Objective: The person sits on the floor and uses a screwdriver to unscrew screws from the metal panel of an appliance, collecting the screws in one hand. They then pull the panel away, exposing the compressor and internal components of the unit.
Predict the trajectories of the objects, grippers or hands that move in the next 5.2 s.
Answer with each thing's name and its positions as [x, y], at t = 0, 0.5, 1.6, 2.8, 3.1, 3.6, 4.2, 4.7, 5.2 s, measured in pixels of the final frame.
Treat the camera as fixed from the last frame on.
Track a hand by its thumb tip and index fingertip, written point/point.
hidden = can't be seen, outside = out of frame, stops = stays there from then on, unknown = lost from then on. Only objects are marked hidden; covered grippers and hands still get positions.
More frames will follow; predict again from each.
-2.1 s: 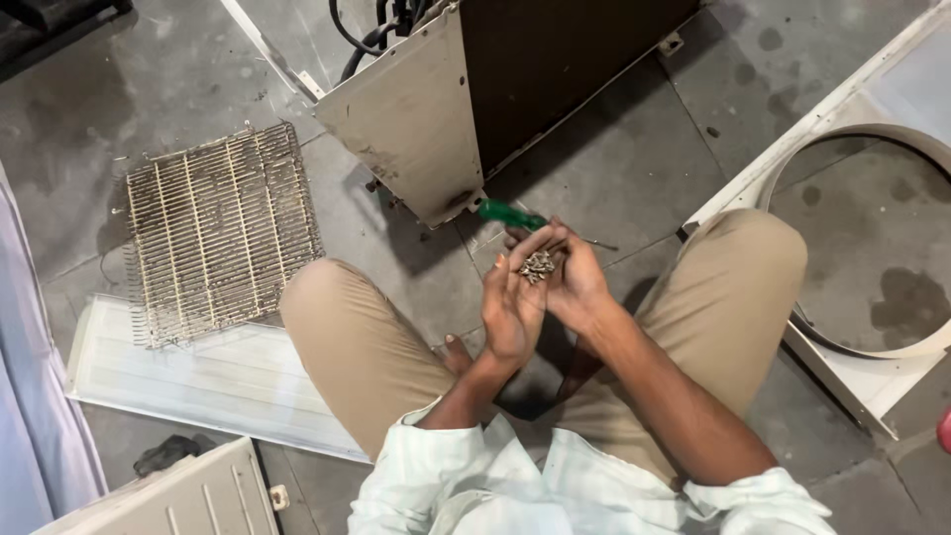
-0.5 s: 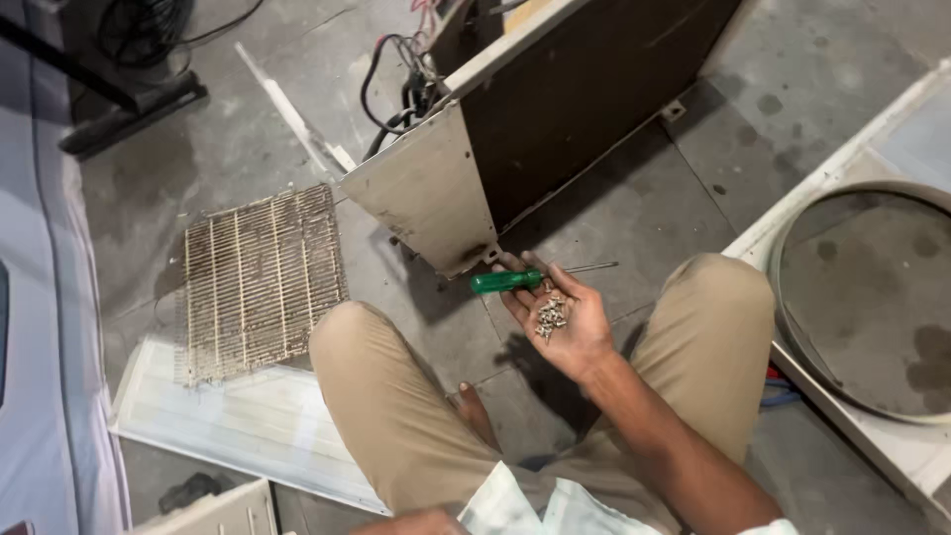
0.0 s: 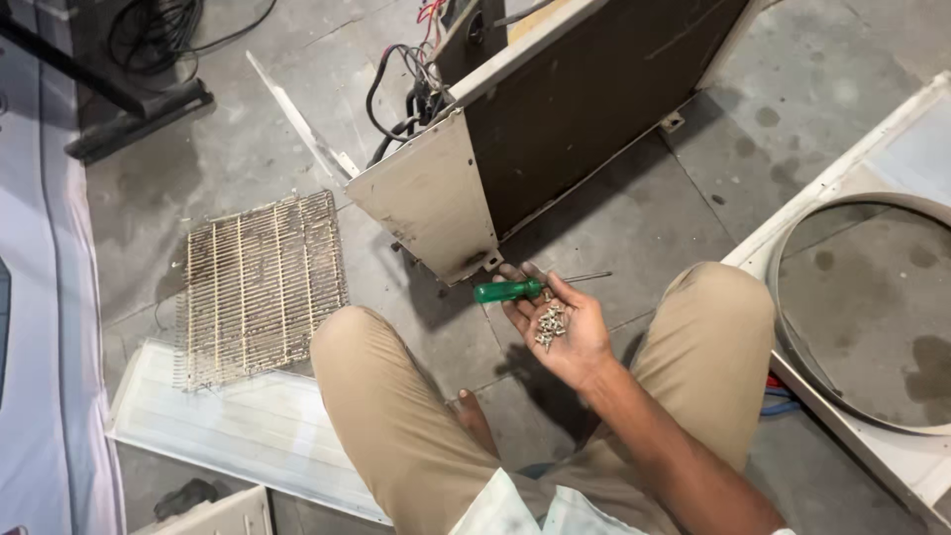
green-handled screwdriver: [538, 287] [547, 277] [615, 261] [667, 318] [581, 391] [572, 375] [579, 373] [677, 349] hidden
handful of small screws: [551, 322] [561, 315] [589, 299] [573, 320] [550, 312] [559, 316] [549, 325] [533, 348] [476, 351]
right hand: [554, 273]/[529, 269] [568, 262]/[539, 254] [638, 238]/[592, 222] [686, 278]/[672, 288] [586, 371]/[575, 340] [571, 381]/[559, 334] [588, 369]/[576, 331] [655, 337]/[627, 332] [525, 424]/[523, 403]

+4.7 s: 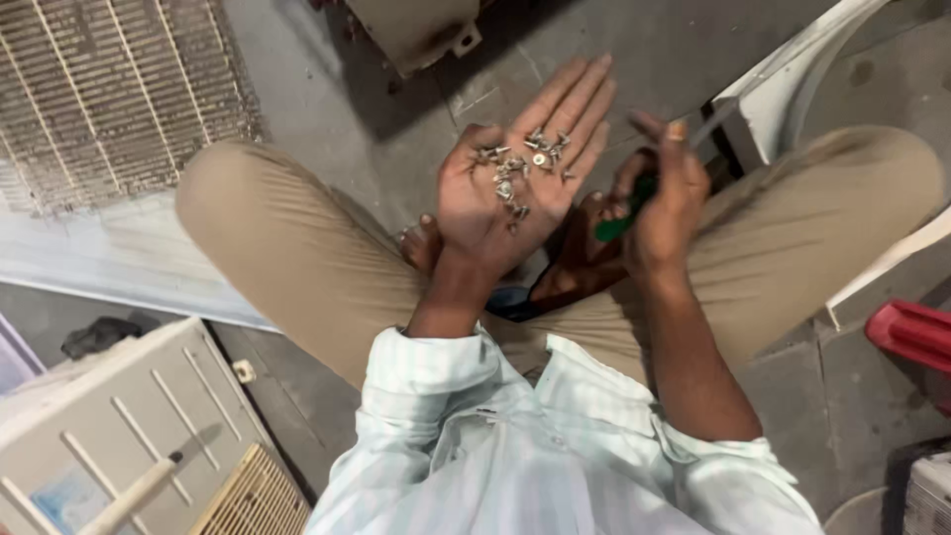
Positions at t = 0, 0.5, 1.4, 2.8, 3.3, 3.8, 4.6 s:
green-handled screwdriver: [666, 166] hidden hidden [685, 133] [681, 136] [644, 138] [571, 128]
handful of small screws: [517, 169] hidden [399, 189] [525, 171] stops
left hand: [493, 127]/[580, 65] [409, 146]/[463, 60] [472, 100]/[542, 35] [504, 171]/[505, 153] [482, 167]/[485, 151] [480, 132]/[488, 149] [484, 90]/[499, 62]
right hand: [646, 152]/[610, 143] [471, 239]/[469, 217] [493, 142]/[499, 142] [676, 127]/[661, 110] [677, 129]/[663, 110] [655, 134]/[654, 103] [568, 160]/[564, 109]

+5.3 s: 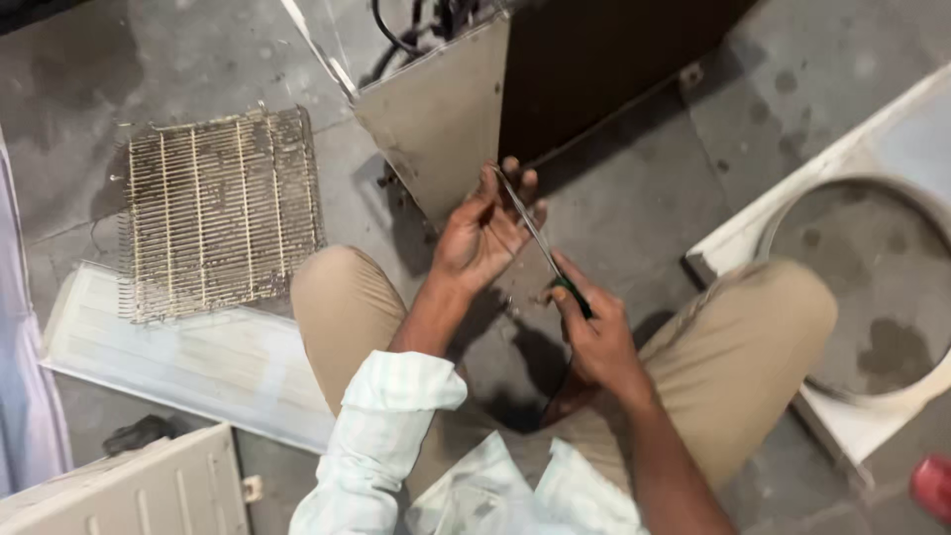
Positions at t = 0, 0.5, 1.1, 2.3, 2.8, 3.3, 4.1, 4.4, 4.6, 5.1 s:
green-handled screwdriver: [547, 250] [557, 255] [555, 252] [530, 245] [522, 196] [531, 189] [551, 184] [553, 175] [559, 177] [563, 180]
small metal screw: [495, 168] [504, 167] [505, 168] [493, 148] [481, 102] [483, 94] [493, 88] [494, 89] stops
left hand: [479, 177]/[491, 171] [492, 173]/[504, 166] [489, 170]/[502, 169] [479, 158]/[502, 148] [460, 105]/[484, 101] [478, 106]/[490, 100] [500, 121]/[518, 103] [516, 129]/[524, 115] [522, 136]/[537, 121] [542, 150]/[553, 128]
right hand: [558, 293]/[557, 257] [565, 287]/[566, 252] [562, 285]/[562, 251] [544, 272]/[536, 244] [525, 231]/[525, 199] [532, 219]/[534, 189] [557, 212]/[548, 183] [571, 196]/[584, 172] [568, 212]/[544, 213] [573, 207]/[563, 210]

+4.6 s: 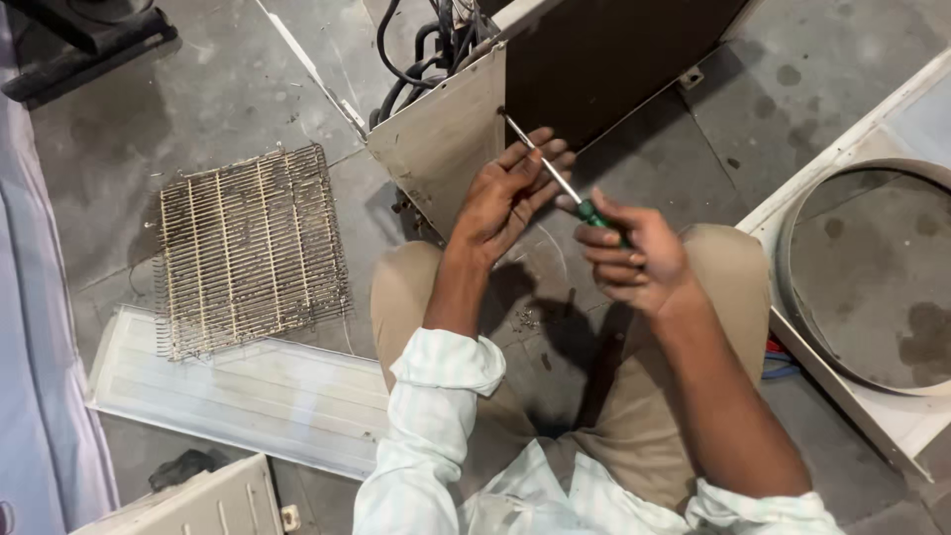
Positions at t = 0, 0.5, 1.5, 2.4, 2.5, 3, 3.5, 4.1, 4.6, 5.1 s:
left hand: [529, 153]/[542, 138] [549, 165]/[558, 143] [544, 161]/[546, 141] [536, 154]/[548, 141] [538, 154]/[549, 140] stops
right hand: [579, 220]/[557, 223] [584, 216]/[574, 219] [574, 218]/[569, 200] [583, 210]/[559, 197] [583, 212]/[571, 196] [581, 214]/[573, 207] [580, 215]/[576, 205] [583, 214]/[582, 191] [578, 207]/[562, 201] [579, 202]/[566, 187]

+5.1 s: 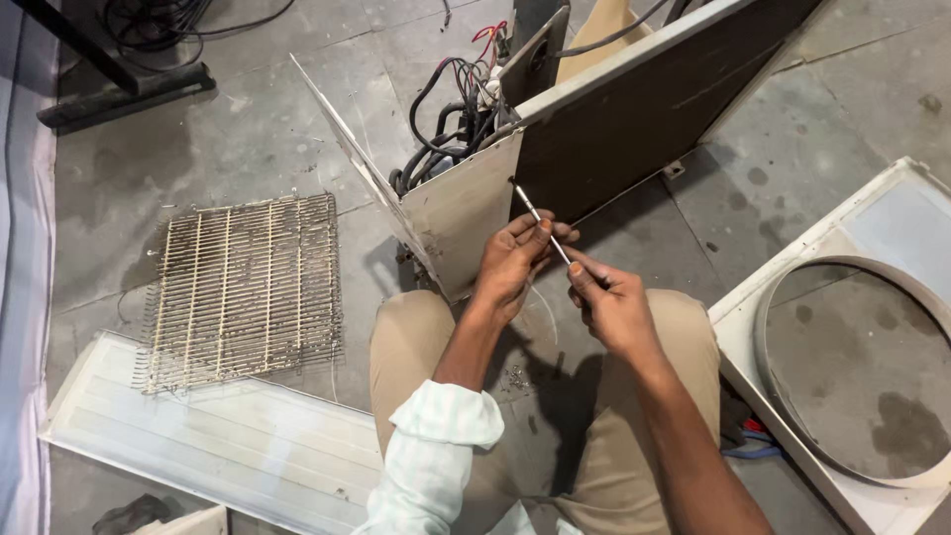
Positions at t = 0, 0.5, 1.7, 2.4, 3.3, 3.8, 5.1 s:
green-handled screwdriver: [562, 250] [559, 255] [586, 290] [578, 290] [570, 285] [571, 287] [561, 300]
small metal screw: hidden hidden hidden hidden hidden [518, 222] [500, 242]
left hand: [545, 222]/[552, 217] [539, 222]/[547, 219] [513, 376]/[515, 355] [514, 377]/[523, 371] [525, 269]/[531, 259] [500, 229]/[497, 207] [491, 243]/[491, 226]
right hand: [575, 270]/[563, 255] [585, 261]/[558, 249] [604, 304]/[583, 289] [596, 303]/[577, 287] [590, 300]/[571, 285] [577, 317]/[573, 287] [569, 330]/[563, 301]

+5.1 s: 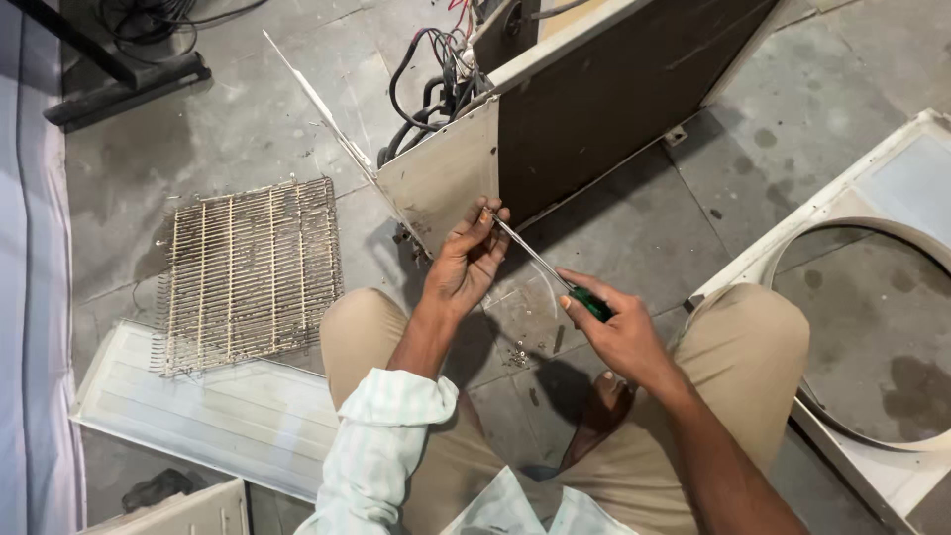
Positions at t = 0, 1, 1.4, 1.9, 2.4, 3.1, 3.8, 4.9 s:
green-handled screwdriver: [556, 273] [547, 294] [546, 292] [544, 287] [545, 290] [544, 293] [558, 295] [530, 284]
small metal screw: [493, 217] [508, 257] [506, 251] [502, 243] [499, 245] [508, 249] hidden [500, 250]
left hand: [484, 219]/[484, 201] [499, 244]/[502, 238] [501, 242]/[499, 236] [494, 241]/[496, 239] [491, 240]/[495, 238] [502, 243]/[511, 242] [514, 233]/[528, 228] [481, 228]/[485, 224]
right hand: [564, 304]/[559, 275] [554, 315]/[554, 289] [558, 312]/[558, 287] [555, 312]/[556, 288] [555, 312]/[556, 286] [555, 314]/[553, 295] [562, 316]/[567, 304] [537, 302]/[540, 289]

